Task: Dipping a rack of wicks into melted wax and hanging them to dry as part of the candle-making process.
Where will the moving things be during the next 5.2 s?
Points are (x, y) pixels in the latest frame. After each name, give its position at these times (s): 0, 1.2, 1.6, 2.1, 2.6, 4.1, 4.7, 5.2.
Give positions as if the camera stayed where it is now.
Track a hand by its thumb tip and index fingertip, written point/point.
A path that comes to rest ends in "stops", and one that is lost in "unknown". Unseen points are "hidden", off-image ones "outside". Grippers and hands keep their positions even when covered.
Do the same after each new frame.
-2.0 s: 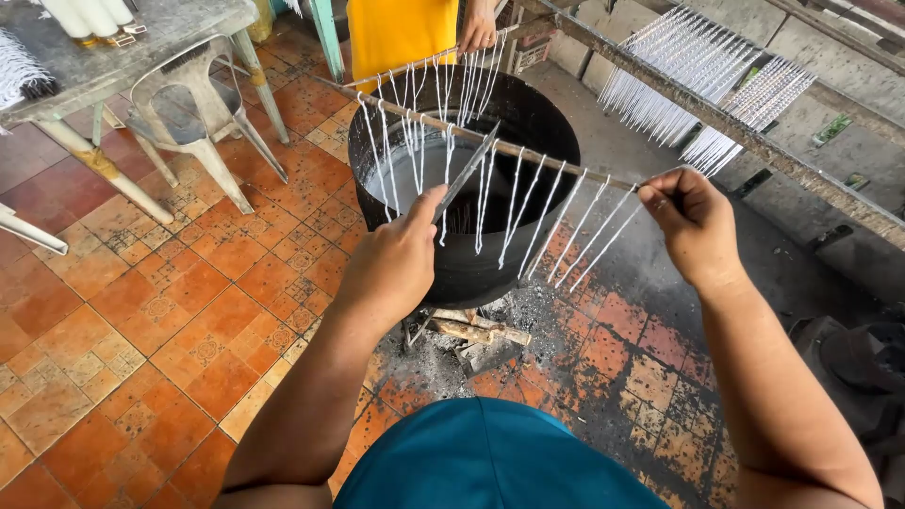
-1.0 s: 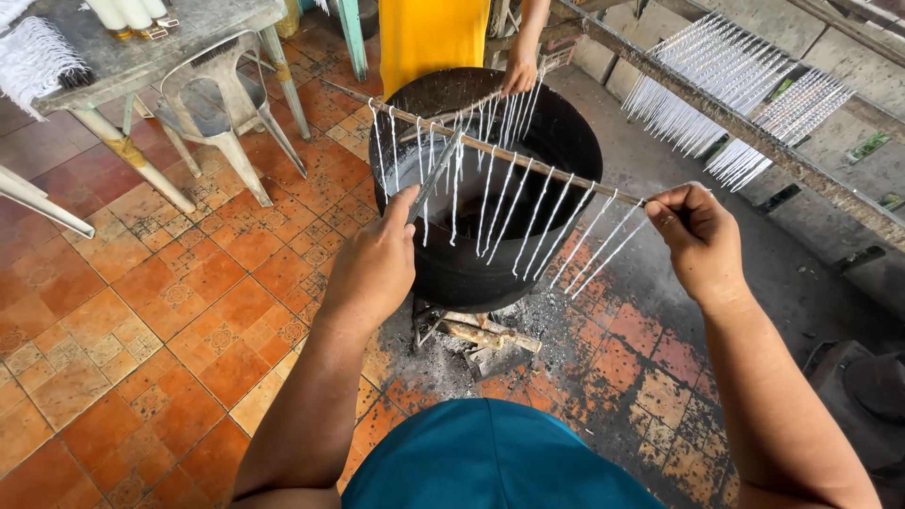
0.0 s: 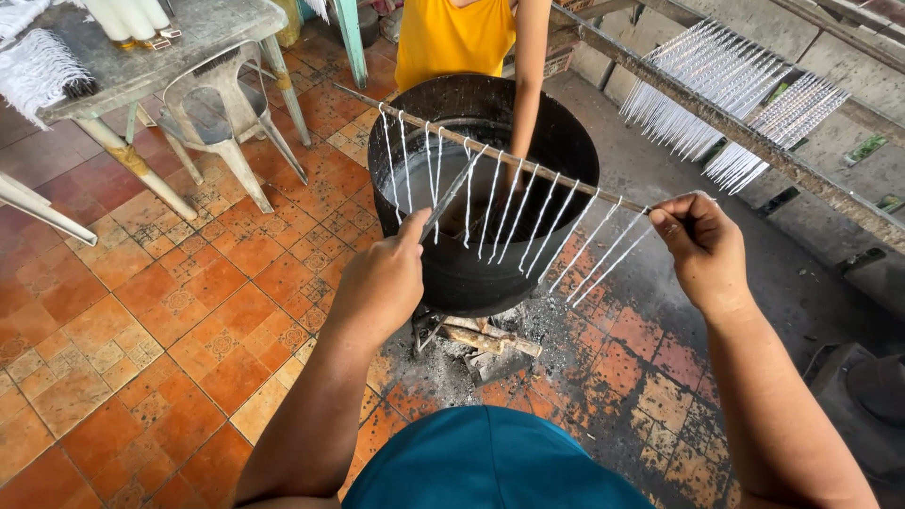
knife with dark handle: (450, 194) (426, 200) (441, 227) (397, 250) (439, 85) (530, 96) (549, 119) (709, 161)
single wooden rod with waxed wicks: (498, 154) (540, 144) (541, 151) (545, 157) (542, 190) (570, 230) (596, 243) (714, 285)
left hand: (414, 251)/(423, 211) (401, 253)/(405, 212) (404, 266)/(425, 236) (366, 295)/(380, 260) (447, 176)/(460, 153) (493, 166)/(483, 157) (523, 183)/(531, 174) (641, 224)/(645, 222)
right hand: (656, 215)/(659, 217) (714, 209)/(716, 215) (717, 218)/(718, 222) (723, 228)/(723, 232) (706, 261)/(706, 263) (706, 331)/(706, 330) (729, 346)/(727, 347) (841, 391)/(840, 394)

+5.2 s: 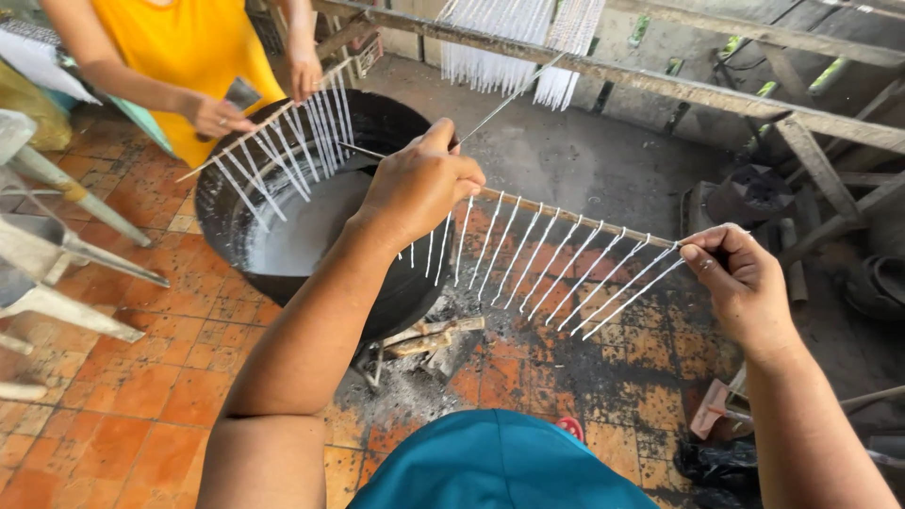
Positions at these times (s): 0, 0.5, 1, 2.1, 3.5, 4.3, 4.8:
knife with dark handle: (498, 109) (533, 62) (555, 54) outside (560, 47) (561, 105) (613, 272)
single wooden rod with waxed wicks: (559, 213) (688, 153) (692, 116) outside (595, 20) (604, 16) (604, 16)
left hand: (474, 190)/(476, 186) (527, 128)/(531, 110) (565, 108)/(568, 101) outside (583, 57)/(581, 55) (587, 109)/(571, 106) (646, 271)/(622, 279)
right hand: (688, 250)/(688, 253) (862, 190)/(860, 193) (828, 129)/(820, 127) outside outside outside (624, 89)/(612, 95)

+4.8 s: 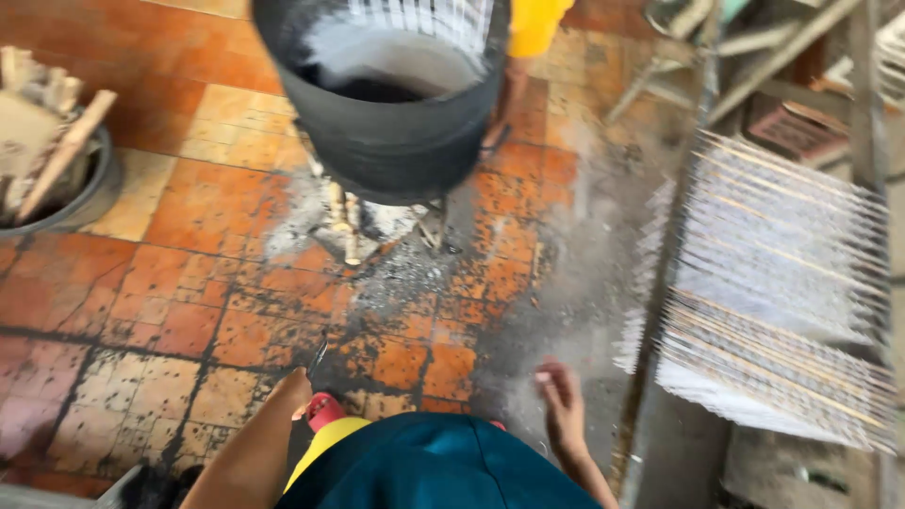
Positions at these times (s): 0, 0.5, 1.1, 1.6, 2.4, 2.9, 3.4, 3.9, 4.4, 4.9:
knife with dark handle: (317, 359) (89, 491) (49, 275) outside outside outside outside outside outside outside
left hand: (305, 398)/(310, 372) (106, 500)/outside (57, 299)/(49, 298) outside outside outside outside outside outside outside
right hand: (548, 377)/(550, 365) (418, 390)/(415, 381) (317, 274)/(321, 280) (267, 199)/(280, 204) outside outside outside outside outside outside

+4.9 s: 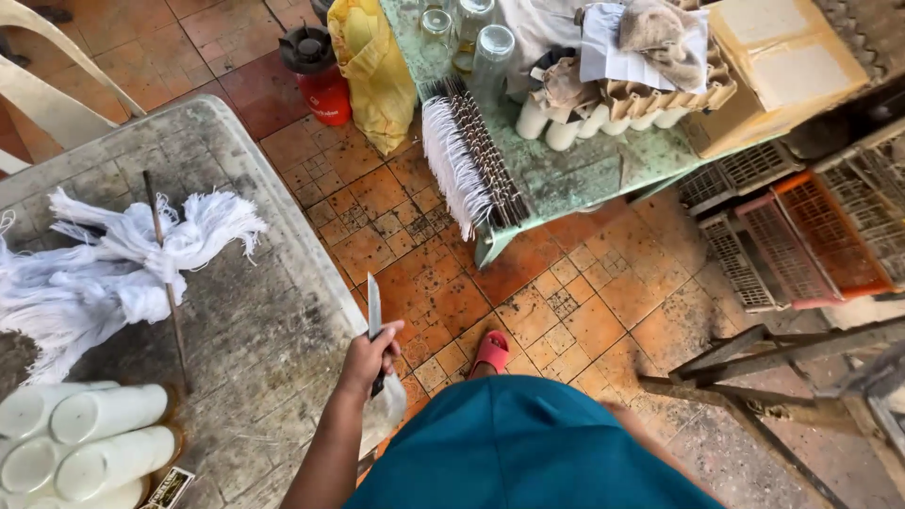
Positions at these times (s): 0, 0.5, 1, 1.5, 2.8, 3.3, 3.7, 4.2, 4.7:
knife with dark handle: (375, 317) (415, 180) (430, 55) (451, 62) (447, 55) stops
left hand: (391, 326)/(403, 321) (440, 182)/(442, 179) (437, 74)/(437, 75) (454, 70)/(449, 71) stops
right hand: (594, 405)/(595, 402) (624, 282)/(619, 283) (533, 253)/(531, 256) (523, 233)/(522, 240) (520, 221)/(519, 225) (520, 222)/(521, 228) (522, 228)/(521, 233) stops

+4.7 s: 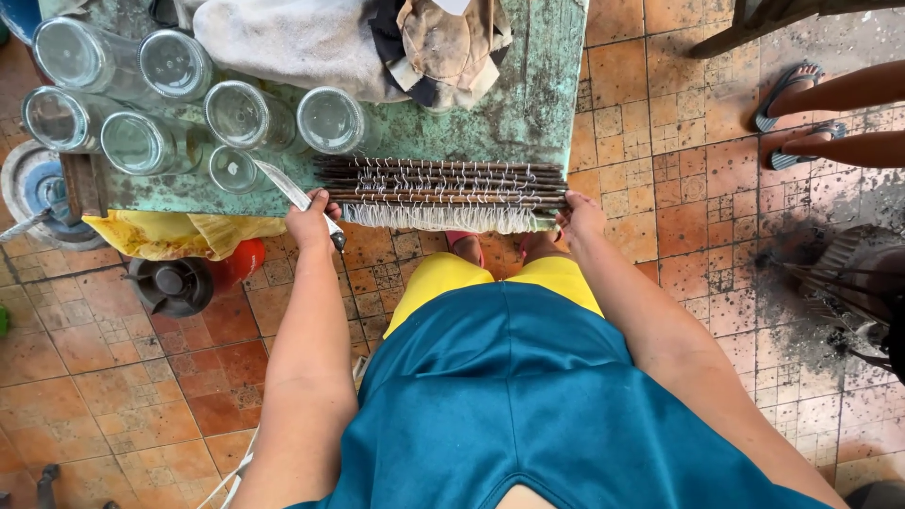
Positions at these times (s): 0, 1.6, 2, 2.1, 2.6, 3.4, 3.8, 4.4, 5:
knife with dark handle: (291, 191) hidden (889, 142) outside outside outside outside outside outside
bundle of wooden rods with white wicks: (447, 198) (687, 242) (827, 260) (848, 277) (866, 397) outside outside outside outside
right hand: (570, 191)/(572, 195) (867, 316)/(862, 316) outside outside outside outside outside outside outside

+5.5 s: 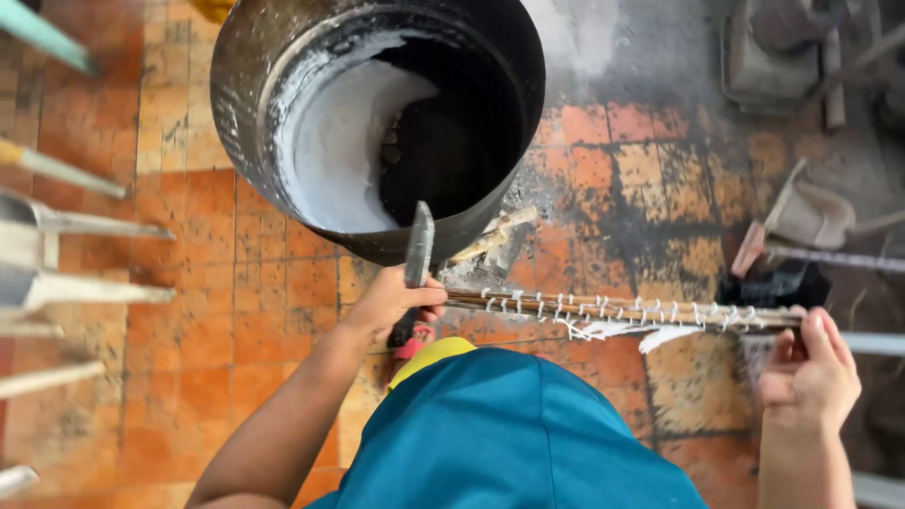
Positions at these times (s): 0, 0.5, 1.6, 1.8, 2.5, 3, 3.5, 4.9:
knife with dark handle: (417, 262) (251, 202) (338, 178) (341, 190) (350, 211) (343, 217) (349, 214) (355, 217)
bundle of wooden rods with white wicks: (615, 310) (541, 28) (426, 67) (433, 79) (424, 119) (408, 135) (413, 128) (415, 142)
left hand: (446, 297)/(439, 296) (332, 208)/(326, 205) (368, 171)/(372, 180) (373, 186)/(379, 197) (377, 216)/(378, 225) (370, 222)/(375, 227) (377, 217)/(382, 224) (382, 215)/(384, 222)
right hand: (807, 316)/(820, 312) outside outside outside (447, 17)/(449, 26) (431, 46)/(430, 49) (436, 40)/(436, 43) (439, 65)/(439, 62)

